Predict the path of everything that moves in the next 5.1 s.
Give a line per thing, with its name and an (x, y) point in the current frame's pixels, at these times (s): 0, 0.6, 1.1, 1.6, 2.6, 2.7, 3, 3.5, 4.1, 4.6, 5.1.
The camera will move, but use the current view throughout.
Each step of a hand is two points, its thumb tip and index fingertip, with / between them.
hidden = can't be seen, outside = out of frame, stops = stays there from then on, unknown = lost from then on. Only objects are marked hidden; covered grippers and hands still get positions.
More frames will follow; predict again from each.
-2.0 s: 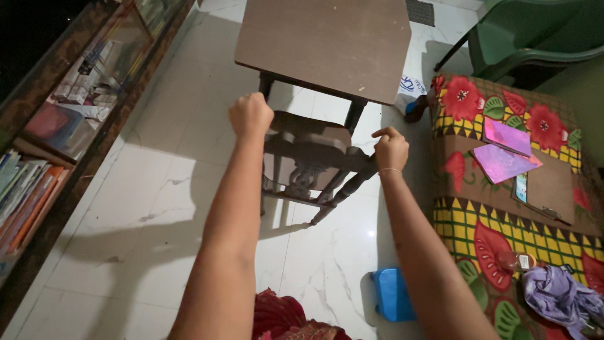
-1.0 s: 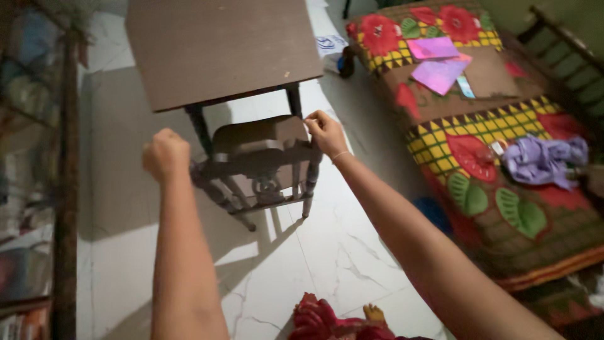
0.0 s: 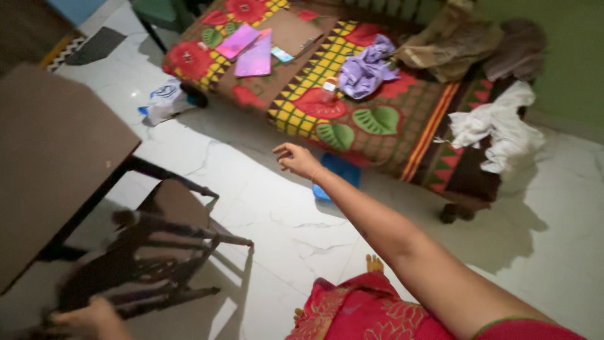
dark wooden chair: (151, 253) (151, 253) (151, 253) (151, 253) (151, 253) (151, 253) (151, 253) (155, 240) (146, 251) (152, 244) (169, 247)
left hand: (87, 301)/(40, 323) (276, 151)/(248, 144) (229, 151)/(207, 148) (143, 130)/(130, 127) (71, 143)/(59, 147) (63, 150)/(52, 154) (51, 169)/(39, 176) (83, 267)/(52, 292) (65, 257)/(54, 273) (74, 243)/(82, 255) (114, 255)/(117, 266)
right hand: (283, 162)/(276, 152) (349, 103)/(343, 94) (314, 89)/(305, 82) (207, 65)/(195, 61) (24, 120)/(11, 125) (17, 124)/(5, 130) (28, 152)/(33, 147) (40, 212)/(39, 213) (113, 243)/(106, 246) (119, 239)/(98, 233) (166, 249)/(146, 249)

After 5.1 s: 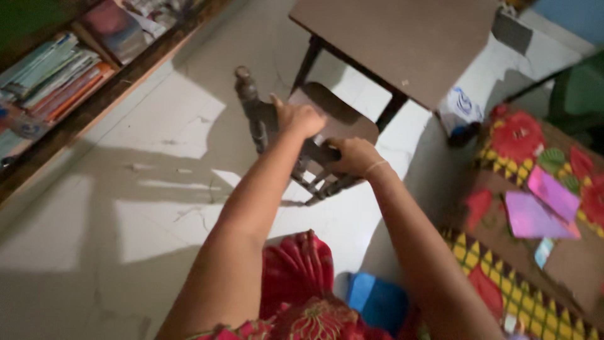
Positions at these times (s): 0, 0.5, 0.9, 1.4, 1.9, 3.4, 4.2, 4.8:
dark wooden chair: (316, 140) (303, 147) (300, 144) (294, 153) (301, 162) (307, 181) (337, 191) (353, 195)
left hand: (325, 114)/(311, 114) (259, 113)/(259, 99) (246, 96)/(249, 96) (226, 124)/(229, 123) (249, 137)/(252, 134) (246, 147)/(250, 145) (324, 143)/(329, 144) (352, 153)/(357, 153)
right hand: (329, 165)/(329, 142) (308, 191)/(308, 175) (336, 157)/(338, 160) (337, 171)/(335, 174) (352, 188)/(347, 195) (322, 257)/(315, 260) (356, 263)/(348, 263) (399, 264)/(389, 264)

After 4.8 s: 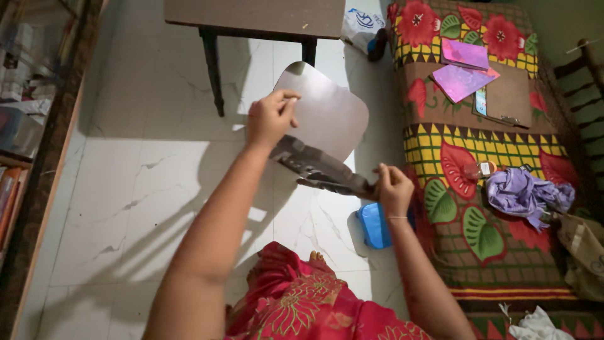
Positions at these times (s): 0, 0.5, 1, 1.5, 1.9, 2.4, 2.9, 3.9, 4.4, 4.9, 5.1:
dark wooden chair: (319, 140) (287, 141) (274, 140) (274, 130) (278, 124) (280, 120) (290, 122) (263, 116) stops
left hand: (296, 100)/(300, 99) (244, 119)/(248, 116) (210, 116)/(215, 114) (204, 86)/(210, 85) (204, 75)/(212, 71) (212, 67)/(220, 60) (225, 71)/(233, 70) outside/(157, 9) (167, 17)/(164, 6) (183, 33)/(195, 12) (201, 27)/(206, 15)
right hand: (382, 166)/(376, 172) (354, 139)/(351, 146) (325, 128)/(325, 132) (319, 117)/(336, 119) (328, 98)/(338, 100) (332, 82)/(340, 85) (343, 90)/(346, 91) outside outside (187, 38)/(193, 9) (194, 40)/(199, 6)

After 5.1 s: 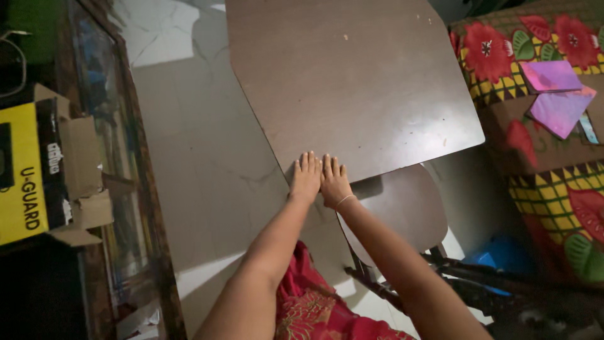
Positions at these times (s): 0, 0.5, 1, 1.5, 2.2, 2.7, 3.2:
left hand: (317, 175)/(316, 157) (314, 193)/(316, 156) (306, 165)/(306, 147) (281, 164)/(282, 146) (270, 186)/(274, 147) (271, 187)/(273, 146) (285, 185)/(279, 173)
right hand: (326, 201)/(322, 161) (321, 197)/(323, 158) (309, 192)/(311, 156) (287, 173)/(281, 148) (292, 174)/(280, 153) (294, 195)/(289, 174) (368, 238)/(377, 208)

